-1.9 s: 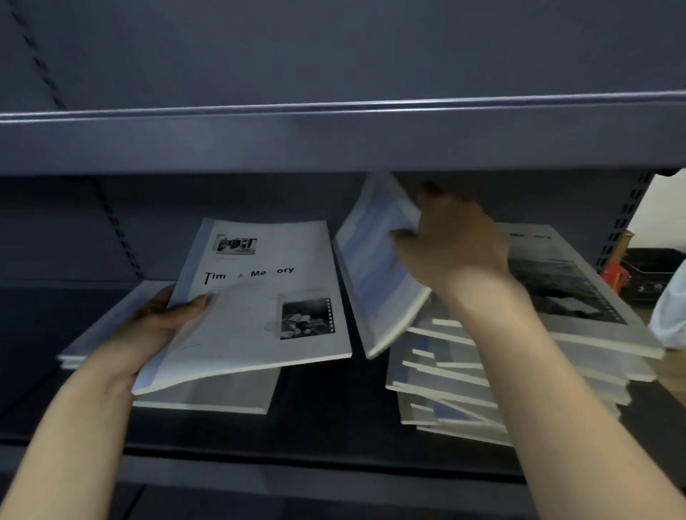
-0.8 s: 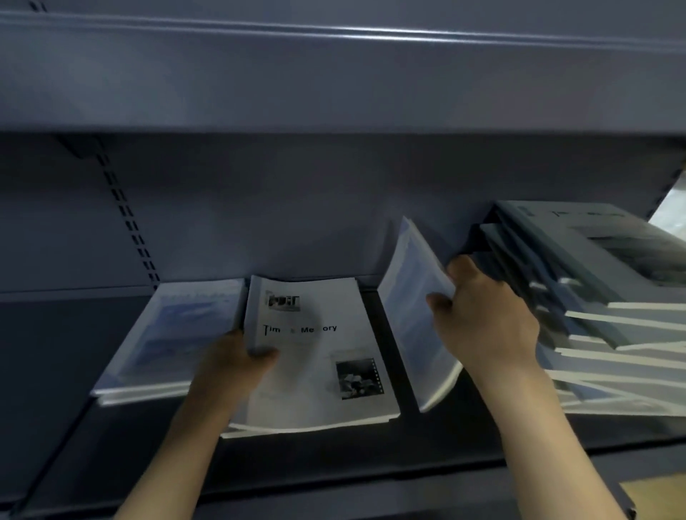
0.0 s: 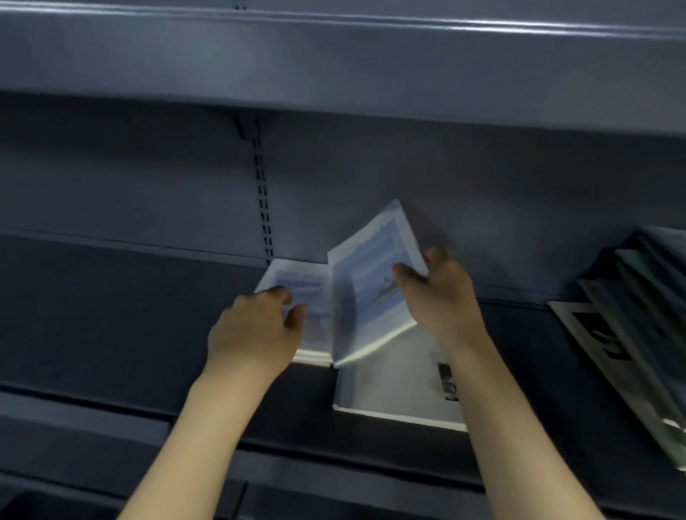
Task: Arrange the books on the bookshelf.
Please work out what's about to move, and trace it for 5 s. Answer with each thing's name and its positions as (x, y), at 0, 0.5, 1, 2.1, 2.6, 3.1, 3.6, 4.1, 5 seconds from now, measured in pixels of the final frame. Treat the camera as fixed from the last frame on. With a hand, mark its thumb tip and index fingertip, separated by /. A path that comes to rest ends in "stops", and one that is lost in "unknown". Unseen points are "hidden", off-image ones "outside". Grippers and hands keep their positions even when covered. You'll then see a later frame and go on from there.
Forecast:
small blue sky-cover notebook: (373, 284) (294, 290) (298, 301) (279, 295) stops
Time & Memory notebook with beach photo: (670, 252) (670, 252) (670, 252) (670, 252) (670, 252) (671, 297) (626, 310) (598, 327) (462, 341)
small blue Fine Day notebook: hidden hidden hidden hidden hidden hidden outside outside (630, 341)
left hand: (302, 291)/(294, 289) (196, 315)/(190, 327) (217, 319)/(211, 305) outside outside outside outside outside/(609, 289) (448, 292)/(450, 278)
right hand: (400, 260)/(411, 261) (313, 290)/(325, 291) (319, 300)/(341, 313) outside outside outside outside outside (622, 289)/(634, 293)

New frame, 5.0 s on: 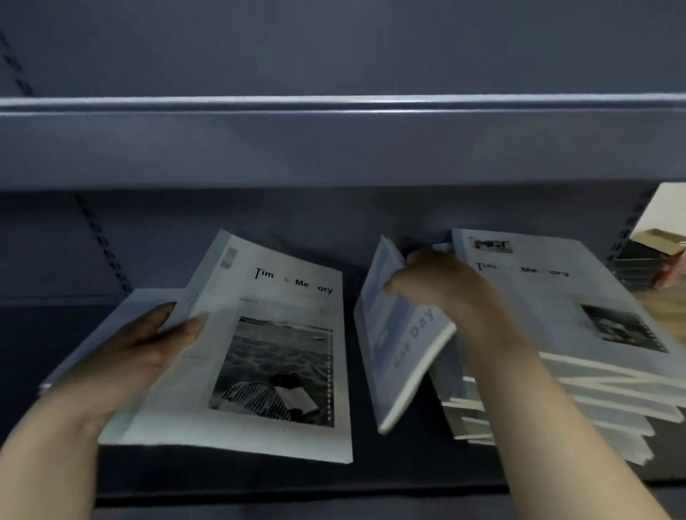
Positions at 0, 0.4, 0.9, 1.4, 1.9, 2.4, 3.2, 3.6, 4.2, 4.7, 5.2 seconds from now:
Time & Memory notebook with beach photo: (257, 354) (220, 364) (244, 363) (233, 365) stops
small blue Fine Day notebook: (399, 330) (355, 333) (353, 340) (349, 331) (276, 311) (166, 308) (149, 331) (162, 318) stops
white Time & Memory notebook with two small photos: (563, 300) (563, 300) (563, 300) (563, 300) (563, 300) (563, 300) (563, 300) (563, 300) (563, 300) (563, 300) (541, 300)
left hand: (207, 313)/(215, 298) (171, 337)/(180, 327) (198, 343)/(185, 345) (199, 359)/(189, 354) (167, 318)/(166, 319) (34, 333)/(9, 367) (22, 354)/(24, 375) (53, 352)/(63, 365) (252, 313)/(257, 317) (440, 266)/(418, 277) (527, 284)/(502, 279)
right hand: (394, 284)/(404, 286) (349, 300)/(358, 300) (351, 302)/(355, 304) (346, 291)/(351, 291) (259, 262)/(279, 268) (143, 262)/(160, 274) (157, 306)/(180, 322) (154, 312)/(185, 330) (301, 305)/(312, 303) (488, 272)/(490, 275) (583, 274)/(580, 280)

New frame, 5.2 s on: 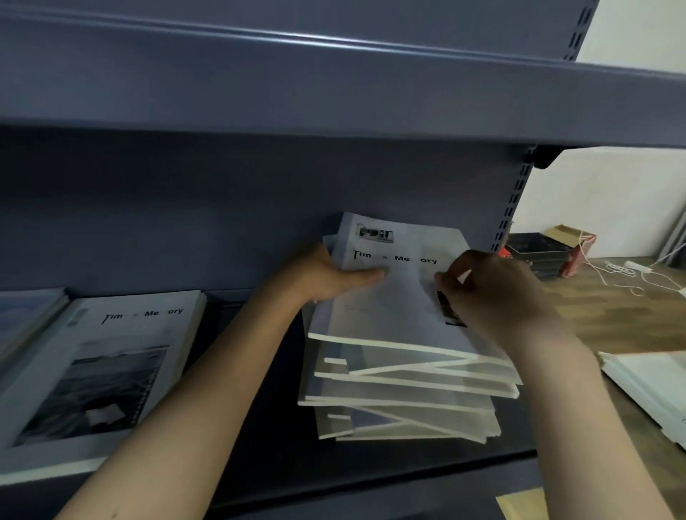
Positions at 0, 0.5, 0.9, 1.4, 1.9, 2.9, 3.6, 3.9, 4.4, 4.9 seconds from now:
white Time & Memory notebook with two small photos: (399, 287) (327, 293) (304, 309) (272, 318) (247, 301) (82, 343) (79, 362) (88, 372) (83, 377) (83, 377)
small blue Fine Day notebook: hidden (436, 279) (419, 279) (406, 281) (398, 278) (250, 311) (175, 347) (159, 342) (45, 315) outside
left hand: (389, 272)/(362, 268) (291, 270)/(272, 256) (267, 287)/(252, 275) (244, 297)/(232, 283) (216, 277)/(215, 265) (43, 314)/(53, 301) (39, 345)/(49, 335) (44, 354)/(26, 355) outside outside
right hand: (438, 260)/(441, 266) (473, 272)/(486, 297) (420, 252)/(446, 257) (395, 260)/(438, 263) (373, 273)/(456, 272) (283, 275)/(282, 282) (205, 300)/(206, 307) (195, 296)/(195, 304) (111, 260)/(94, 274) outside

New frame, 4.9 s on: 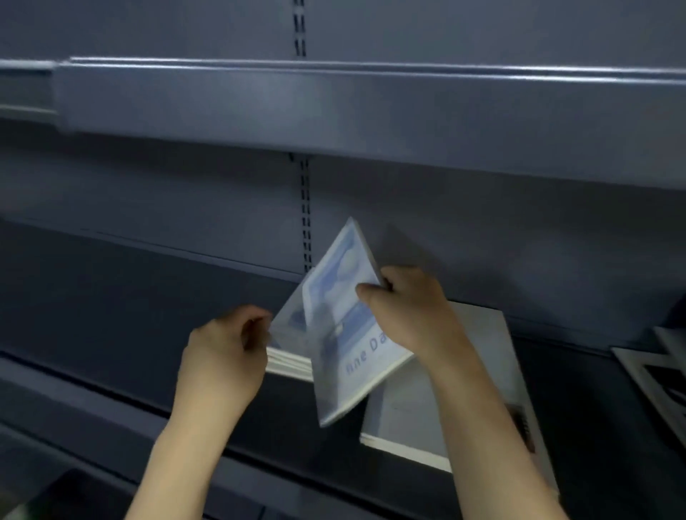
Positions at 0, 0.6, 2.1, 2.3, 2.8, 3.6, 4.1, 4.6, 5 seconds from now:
small blue Fine Day notebook: (348, 319) (328, 316) (307, 304) stops
left hand: (257, 322)/(275, 324) (266, 323)/(266, 326) outside outside outside outside outside outside outside
right hand: (364, 284)/(388, 300) (360, 304)/(372, 317) outside outside outside outside outside outside outside

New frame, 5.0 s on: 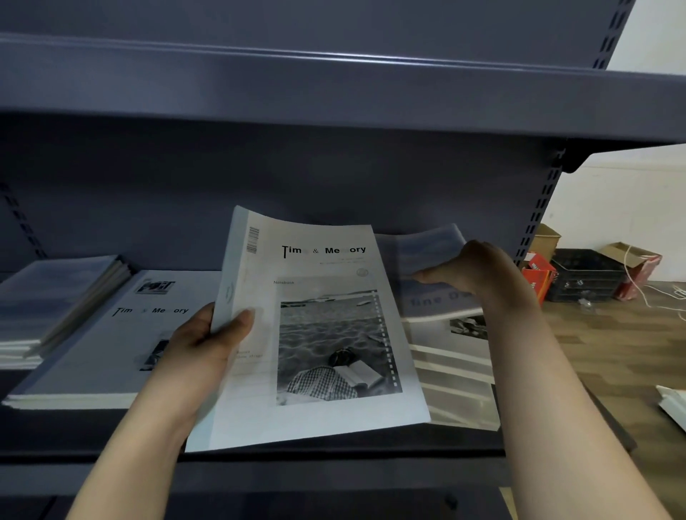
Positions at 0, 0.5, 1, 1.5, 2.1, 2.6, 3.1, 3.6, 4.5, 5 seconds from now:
Time & Memory notebook with beach photo: (309, 327) (215, 322) (101, 318) (151, 328) (137, 325) stops
small blue Fine Day notebook: (429, 273) (338, 256) (215, 282) (205, 293) (144, 248) outside (1, 290) (4, 292) (62, 274) (62, 274)
left hand: (253, 309)/(259, 299) (161, 306)/(168, 297) (54, 297)/(62, 288) (112, 301)/(102, 308) (105, 297)/(93, 301) outside outside outside (245, 279)/(249, 258) (366, 264)/(334, 270)
right hand: (412, 275)/(450, 266) (351, 237)/(362, 233) (250, 249)/(257, 251) (239, 255)/(253, 244) (182, 212)/(189, 211) (38, 242)/(40, 248) (49, 281)/(63, 296) (46, 277)/(95, 282) (280, 274)/(302, 257) (417, 286)/(434, 268)

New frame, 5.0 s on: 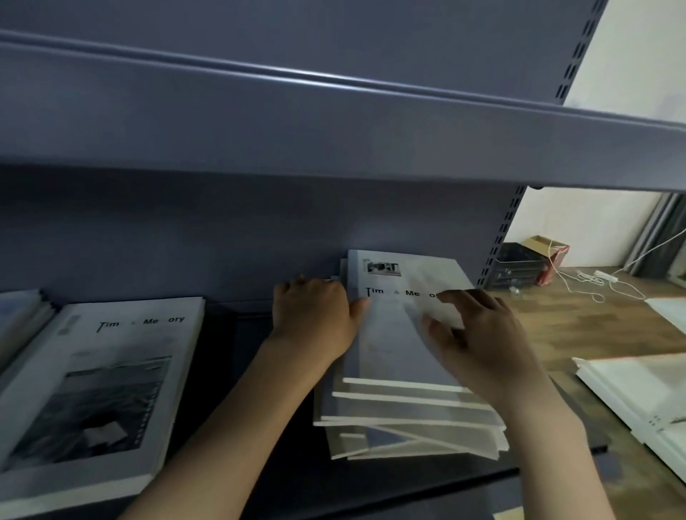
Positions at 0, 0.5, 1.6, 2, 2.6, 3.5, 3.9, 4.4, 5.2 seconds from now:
white Time & Memory notebook with two small photos: (413, 316) (414, 316) (294, 338) (277, 347) (272, 344) (77, 365) (82, 387) (84, 396) (84, 396)
small blue Moment notebook: hidden hidden (416, 312) (409, 312) (410, 308) (234, 320) (192, 325) (154, 295) outside
left hand: (368, 294)/(329, 300) (399, 307)/(363, 292) (243, 315)/(244, 302) (231, 320)/(234, 306) (230, 316)/(234, 301) (12, 349)/(29, 336) (19, 370)/(28, 363) (29, 371)/(3, 367) outside
right hand: (426, 315)/(435, 292) (442, 323)/(459, 298) (400, 300)/(449, 303) (406, 308)/(449, 305) (409, 313)/(443, 321) (257, 296)/(257, 308) (215, 297)/(217, 313) (163, 257)/(177, 254) outside

